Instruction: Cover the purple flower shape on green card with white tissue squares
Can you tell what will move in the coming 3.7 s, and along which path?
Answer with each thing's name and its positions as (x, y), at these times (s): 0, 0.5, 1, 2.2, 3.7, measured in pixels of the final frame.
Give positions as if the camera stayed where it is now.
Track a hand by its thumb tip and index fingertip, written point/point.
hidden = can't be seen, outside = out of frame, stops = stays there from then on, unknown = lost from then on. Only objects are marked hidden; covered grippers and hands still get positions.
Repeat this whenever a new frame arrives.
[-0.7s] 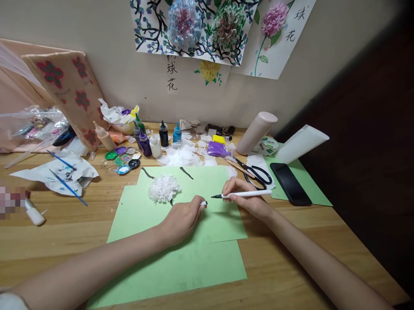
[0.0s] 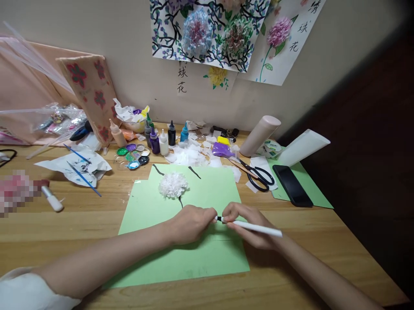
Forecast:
white brush pen: (250, 226) (251, 231) (247, 181) (242, 176) (242, 176)
green card with white tissue flower: (194, 196) (194, 196) (193, 194) (194, 182) (203, 192)
left hand: (207, 222)/(209, 225) (214, 226)/(216, 215) (205, 227)/(214, 212) (179, 216)/(190, 221) (225, 158)/(234, 136)
right hand: (229, 223)/(229, 225) (227, 220)/(224, 225) (245, 176)/(234, 171) (239, 153)/(240, 154) (234, 149)/(230, 148)

